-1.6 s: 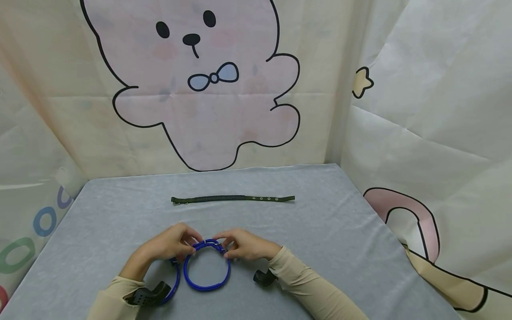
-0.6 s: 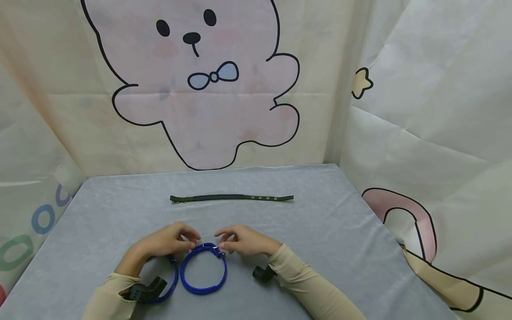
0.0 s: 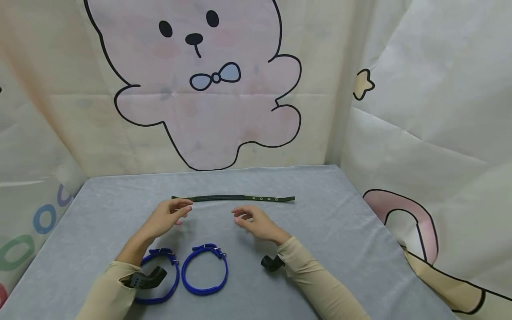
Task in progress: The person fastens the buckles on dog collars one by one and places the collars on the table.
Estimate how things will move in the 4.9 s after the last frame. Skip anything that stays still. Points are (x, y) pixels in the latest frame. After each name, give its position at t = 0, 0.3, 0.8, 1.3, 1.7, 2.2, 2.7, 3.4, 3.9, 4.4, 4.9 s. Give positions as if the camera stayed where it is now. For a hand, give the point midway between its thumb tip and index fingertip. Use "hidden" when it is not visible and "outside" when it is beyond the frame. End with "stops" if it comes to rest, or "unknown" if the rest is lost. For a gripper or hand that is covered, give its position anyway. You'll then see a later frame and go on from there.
dark green dog collar: (234, 197) (234, 197) (234, 197) (234, 197) (232, 197) (232, 197) (232, 196) (234, 199) (235, 215) (234, 224) (230, 238)
left hand: (194, 205) (183, 194) (169, 189) (167, 191) (170, 197) (179, 195) (176, 187) (175, 180) (183, 185) (188, 187) (202, 195)
right hand: (235, 217) (252, 204) (277, 190) (290, 188) (295, 190) (293, 189) (293, 183) (297, 174) (289, 173) (280, 176) (264, 187)

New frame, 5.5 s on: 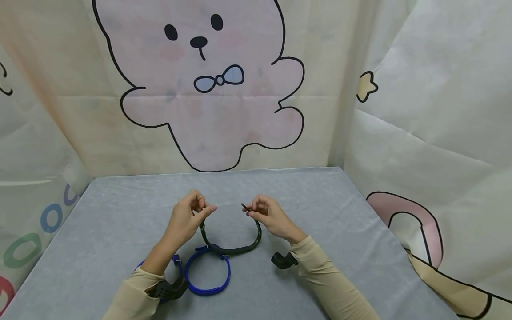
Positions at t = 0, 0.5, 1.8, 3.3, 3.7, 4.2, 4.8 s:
left hand: (212, 209) (216, 207) (232, 218) (241, 220) (240, 220) (241, 225) (241, 230)
right hand: (254, 213) (258, 212) (239, 220) (239, 218) (239, 216) (239, 216) (242, 210)

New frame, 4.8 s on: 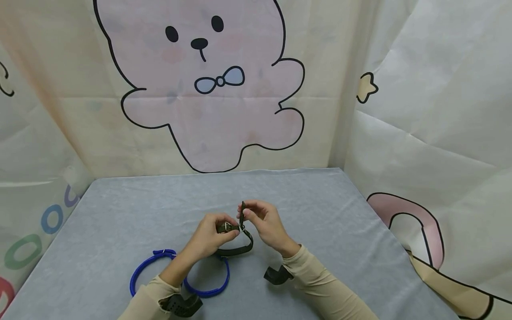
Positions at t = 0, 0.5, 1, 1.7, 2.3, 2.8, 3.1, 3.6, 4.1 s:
left hand: (242, 231) (241, 227) (234, 218) (234, 216) (236, 215) (238, 220) (237, 219) (240, 219) (243, 222)
right hand: (243, 211) (247, 205) (253, 199) (240, 215) stops

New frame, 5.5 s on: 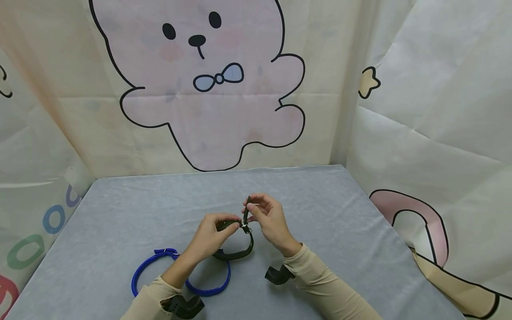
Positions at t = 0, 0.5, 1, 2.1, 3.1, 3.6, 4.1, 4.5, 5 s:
left hand: (244, 224) (241, 221) (243, 222) (244, 221) (246, 224) (243, 219) (242, 219) (240, 218) (238, 213)

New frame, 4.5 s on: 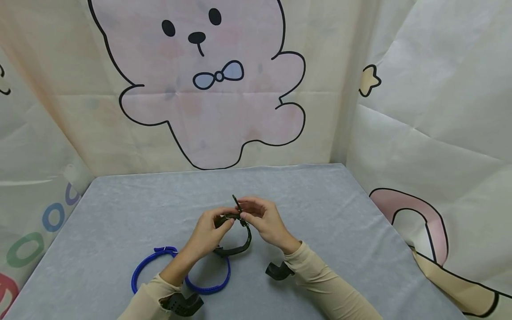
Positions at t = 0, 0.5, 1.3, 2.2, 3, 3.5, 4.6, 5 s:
left hand: (240, 217) (238, 212) (236, 213) (235, 213) (235, 214) (236, 215) (235, 212) (231, 207)

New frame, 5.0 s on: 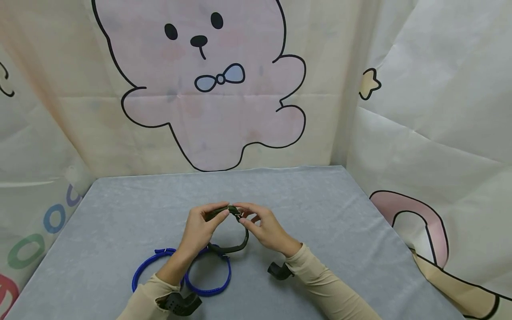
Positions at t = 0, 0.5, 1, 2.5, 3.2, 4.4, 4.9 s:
dark green dog collar: (228, 230) (229, 231) (229, 228) (238, 234) (243, 240) (248, 249) (249, 251)
left hand: (232, 209) (233, 208) (229, 206) (229, 216) (235, 222) (240, 232) (241, 235)
right hand: (239, 214) (239, 214) (242, 212) (251, 218) (256, 224) (261, 233) (261, 236)

